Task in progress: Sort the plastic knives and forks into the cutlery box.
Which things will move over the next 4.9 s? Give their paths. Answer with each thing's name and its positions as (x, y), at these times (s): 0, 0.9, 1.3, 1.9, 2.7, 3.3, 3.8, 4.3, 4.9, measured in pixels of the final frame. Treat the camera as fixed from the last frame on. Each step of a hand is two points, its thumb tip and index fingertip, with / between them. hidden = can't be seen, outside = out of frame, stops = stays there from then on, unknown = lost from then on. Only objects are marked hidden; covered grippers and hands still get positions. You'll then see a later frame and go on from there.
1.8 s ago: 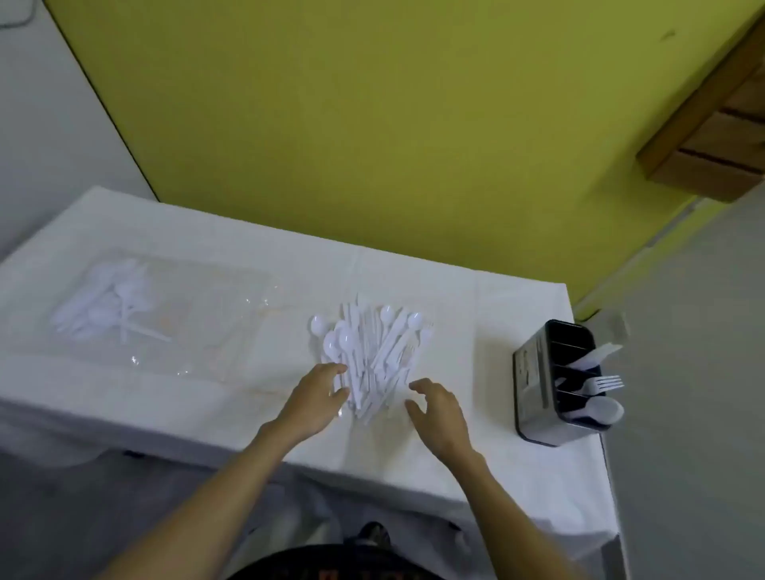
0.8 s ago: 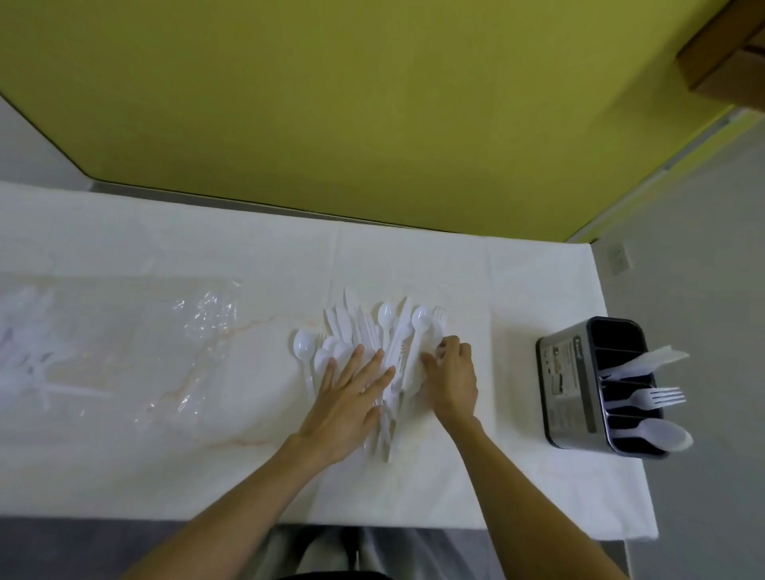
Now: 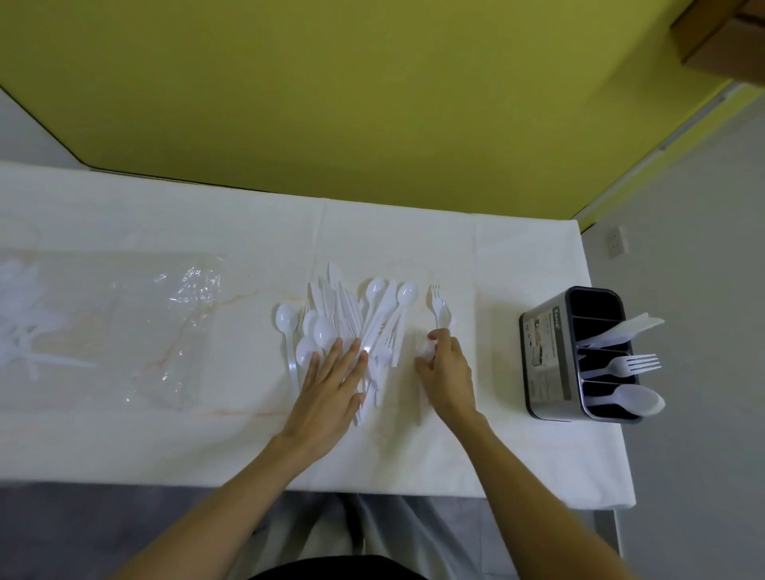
white plastic spoon: (373, 300) (373, 300) (373, 300) (373, 300) (373, 300) (388, 301) (425, 302) stops
white plastic fork: (422, 373) (405, 398) stops
left hand: (361, 389)/(362, 353) (351, 375)/(359, 357) (342, 382)/(349, 370) (369, 383)/(377, 357) (374, 384)/(375, 349) (355, 390)/(361, 366) (360, 355)/(356, 348) (355, 338)/(347, 357) (332, 340)/(327, 342)
right hand: (422, 357)/(430, 338) (442, 333)/(451, 329) (386, 331)/(396, 337) (445, 347)/(443, 342) (439, 329)/(444, 334) (377, 338)/(390, 345) (419, 338)/(426, 349) (392, 351)/(400, 361) (391, 340)/(400, 347)

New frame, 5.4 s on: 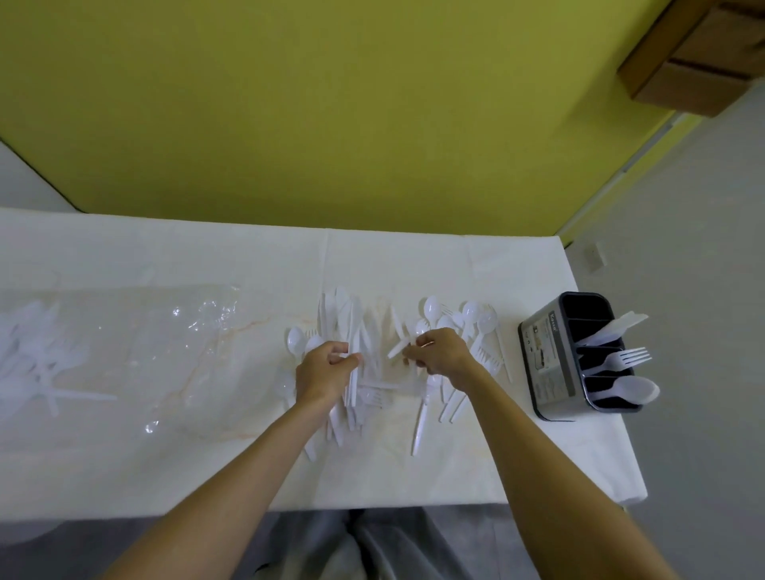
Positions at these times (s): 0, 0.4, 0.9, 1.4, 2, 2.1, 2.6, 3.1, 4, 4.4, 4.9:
pair of white plastic knives: (355, 349) (371, 344) (397, 330) (450, 302) (605, 296) (607, 304) (600, 323) (600, 323) hidden hidden hidden
pair of white plastic knives: (405, 341) (421, 360) (449, 353) (508, 324) (645, 319) (636, 326) (620, 332) stops
left hand: (359, 351)/(350, 348) (371, 345)/(365, 343) (403, 334)/(394, 332) (454, 311)/(448, 308) (606, 315)/(593, 316) (602, 325)/(591, 324) (568, 327)/(579, 310) (425, 336)/(434, 325) (347, 388)/(351, 382) (345, 390)/(351, 374) (387, 378)/(377, 370)
right hand: (407, 353)/(410, 362) (418, 365)/(417, 376) (443, 352)/(453, 358) (504, 325)/(500, 311) (631, 318)/(627, 334) (619, 323)/(617, 336) (648, 315)/(633, 335) (477, 346)/(477, 343) (373, 383)/(399, 382) (414, 373)/(418, 367) (444, 387)/(428, 377)

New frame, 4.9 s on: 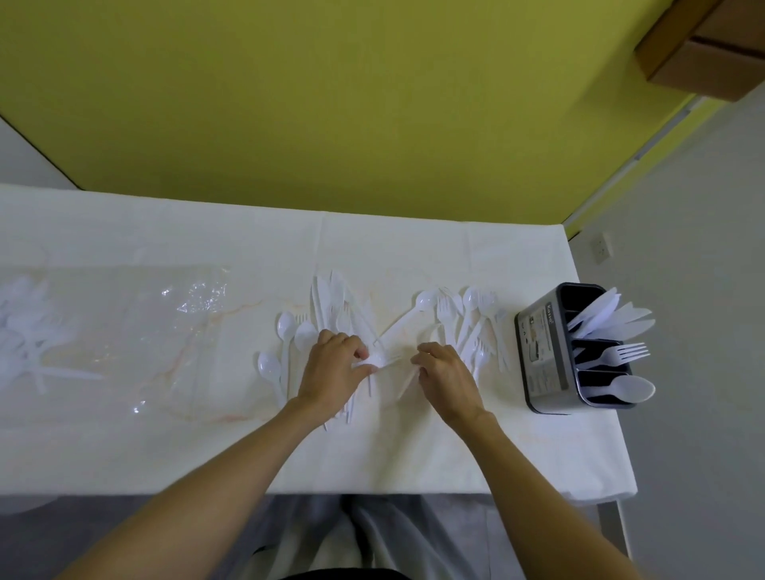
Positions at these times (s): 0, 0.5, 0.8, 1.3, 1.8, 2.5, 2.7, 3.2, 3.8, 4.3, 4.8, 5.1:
white plastic knife: hidden hidden hidden (367, 342) (367, 342) (367, 342) (367, 342) (366, 346) (454, 297) (595, 308) hidden hidden
white plastic knife: hidden hidden hidden hidden hidden (414, 330) (384, 339) (400, 345) (583, 299) (634, 320) hidden hidden
left hand: (376, 365)/(366, 357) (410, 340)/(399, 340) (359, 364)/(358, 353) (363, 370)/(366, 352) (360, 387)/(363, 362) (340, 366)/(338, 355) (335, 362)/(338, 357) (372, 359)/(352, 354) (455, 299)/(446, 308) (594, 316)/(582, 318) (524, 313)/(540, 299) (373, 336)/(386, 320)
right hand: (434, 376)/(419, 365) (455, 363)/(442, 351) (385, 330)/(394, 323) (402, 351)/(415, 338) (414, 367)/(407, 345) (430, 337)/(433, 343) (379, 352)/(388, 345) (399, 355)/(409, 362) (565, 302)/(556, 307) (624, 319)/(620, 341) (619, 316)/(619, 298) (453, 336)/(441, 312)

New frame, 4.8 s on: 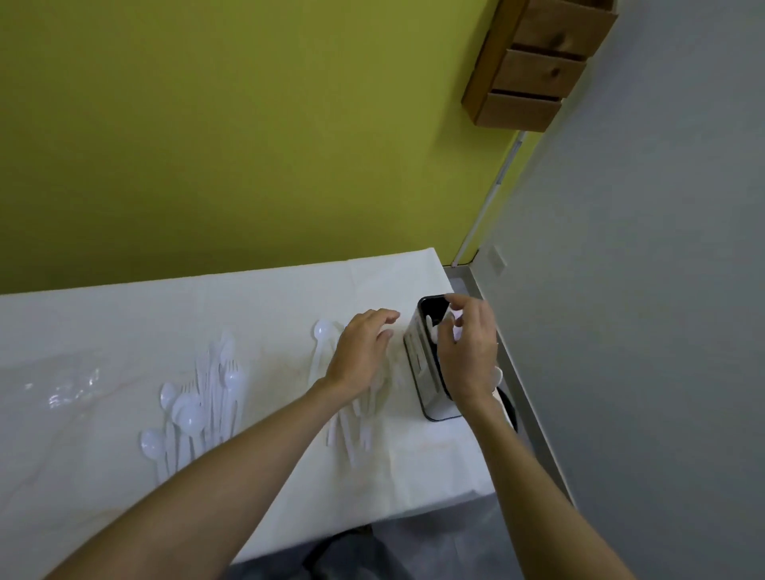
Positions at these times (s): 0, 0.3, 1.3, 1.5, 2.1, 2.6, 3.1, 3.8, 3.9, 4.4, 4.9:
bunch of white plastic knives: hidden hidden hidden hidden hidden hidden (272, 394) (256, 389) (262, 390) (264, 389) (282, 399)
small bunch of white plastic knives: hidden hidden hidden hidden hidden hidden hidden (206, 379) (211, 378) (204, 364) (238, 405)
left hand: (385, 330)/(397, 316) (254, 384)/(266, 366) (221, 429)/(207, 430) (234, 423)/(216, 434) (219, 411)/(211, 426) (216, 392)/(207, 393) (227, 392)/(215, 390) (206, 356)/(190, 363) (215, 358)/(198, 367) (212, 358)/(195, 376) (243, 396)/(234, 400)
right hand: (453, 316)/(450, 301) (329, 366)/(313, 347) (279, 394)/(277, 388) (303, 381)/(305, 378) (321, 377)/(328, 370) (311, 391)/(313, 396) (273, 401)/(281, 400) (245, 381)/(264, 377) (252, 382)/(269, 380) (257, 384)/(267, 385) (271, 410)/(292, 405)

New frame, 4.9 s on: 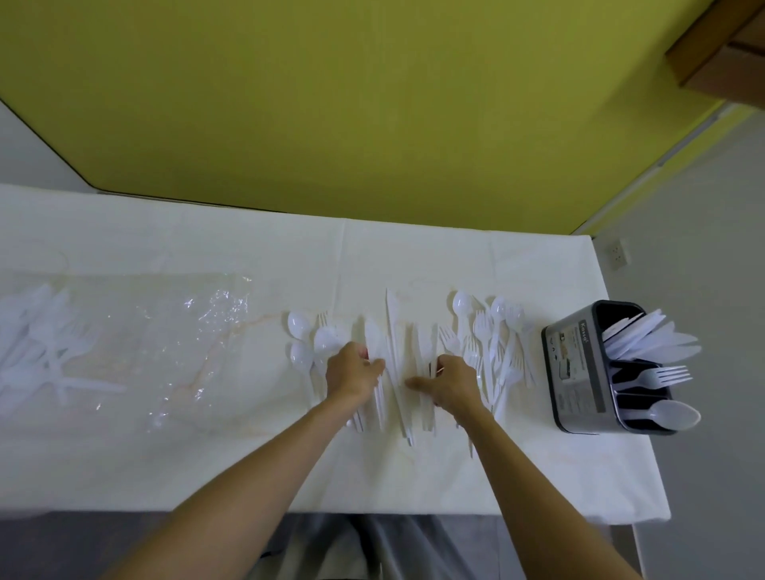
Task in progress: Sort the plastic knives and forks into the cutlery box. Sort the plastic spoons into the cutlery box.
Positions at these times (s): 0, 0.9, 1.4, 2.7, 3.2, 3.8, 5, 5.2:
bunch of white plastic knives: (415, 368) (404, 331) (448, 317) (669, 335) (656, 342) stops
small bunch of white plastic knives: (375, 365) (370, 386) (382, 321) (645, 321) (658, 339) (658, 339) hidden hidden
white plastic spoon: (300, 331) (300, 331) (300, 331) (300, 331) (300, 331) (300, 331) (340, 328) (319, 335)
white plastic spoon: (304, 366) (304, 366) (304, 366) (304, 366) (304, 366) (304, 366) (324, 348) (308, 351)
left hand: (380, 357)/(371, 359) (376, 393)/(369, 398) (386, 336)/(384, 339) (637, 330)/(619, 343) (598, 349)/(628, 324) (495, 328)/(515, 297) (349, 396)/(351, 365) (334, 391)/(333, 369)
right hand: (406, 378)/(425, 378) (390, 337)/(408, 335) (435, 330)/(435, 330) (650, 345)/(657, 362) (705, 333)/(702, 327) (600, 343)/(592, 306) (400, 373)/(406, 360) (409, 370)/(413, 358)

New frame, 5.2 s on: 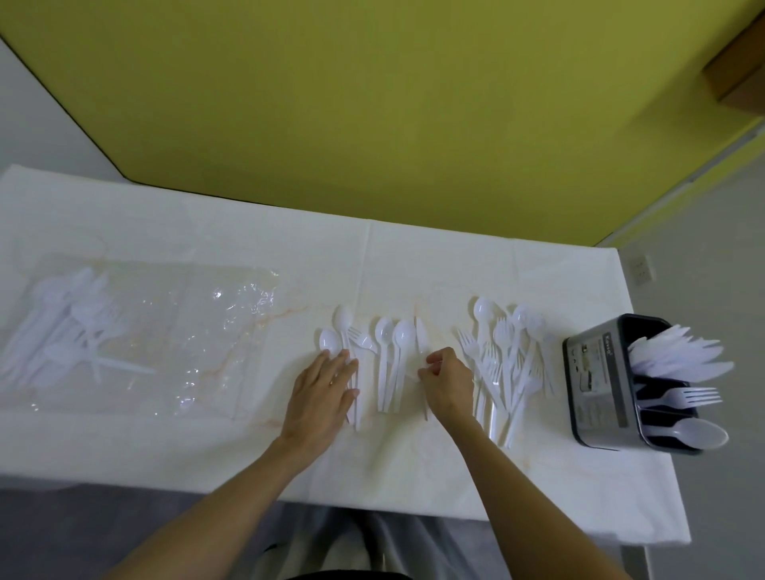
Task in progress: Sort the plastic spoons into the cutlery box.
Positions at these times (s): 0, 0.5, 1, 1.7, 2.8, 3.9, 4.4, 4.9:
white plastic knife: hidden (329, 362) (331, 370) (419, 369) (656, 353) hidden hidden hidden
white plastic knife: (422, 362) (421, 363) (445, 364) (531, 349) hidden hidden hidden hidden
white plastic spoon: (330, 347) hidden hidden (334, 367) (334, 367) (367, 332) (354, 335) (355, 334)
white plastic spoon: (400, 347) (400, 347) (433, 341) (452, 345) (452, 345) (452, 345) (459, 339) (438, 341)
left hand: (354, 387)/(353, 366) (348, 367)/(346, 365) (354, 369)/(348, 371) (421, 364)/(428, 378) (609, 369)/(626, 354) (389, 380)/(389, 340) (413, 361)/(392, 371) (390, 366)/(385, 373)
right hand: (427, 372)/(432, 361) (393, 364)/(415, 363) (427, 360)/(445, 361) (537, 337)/(574, 310) (697, 376)/(681, 336) (427, 391)/(421, 362) (468, 382)/(467, 377) (479, 368)/(490, 358)

